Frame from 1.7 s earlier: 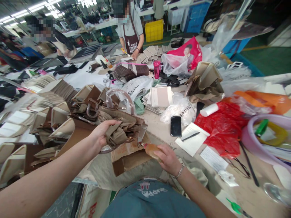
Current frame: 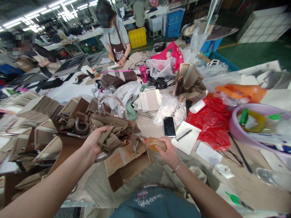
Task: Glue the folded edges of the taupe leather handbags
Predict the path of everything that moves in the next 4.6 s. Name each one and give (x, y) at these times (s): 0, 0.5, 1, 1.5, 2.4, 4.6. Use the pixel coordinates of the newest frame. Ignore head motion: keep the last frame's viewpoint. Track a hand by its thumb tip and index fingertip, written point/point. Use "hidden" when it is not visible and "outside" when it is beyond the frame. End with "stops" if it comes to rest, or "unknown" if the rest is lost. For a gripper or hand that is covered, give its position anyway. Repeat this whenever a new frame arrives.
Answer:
taupe leather handbag: (115, 133) (116, 129) (117, 129) (118, 128) (119, 127) (120, 125)
amber glue squeeze bottle: (155, 144) (157, 140) (159, 132) (159, 130) (159, 133) (158, 130)
left hand: (112, 130)/(115, 128) (114, 126)/(116, 124) (114, 126)/(116, 123) (115, 124)/(118, 122) (114, 123)/(117, 122) (117, 121)/(120, 119)
right hand: (157, 145)/(159, 141) (160, 141)/(162, 137) (161, 137)/(165, 131) (162, 137)/(164, 130) (160, 139)/(160, 133) (161, 133)/(163, 128)

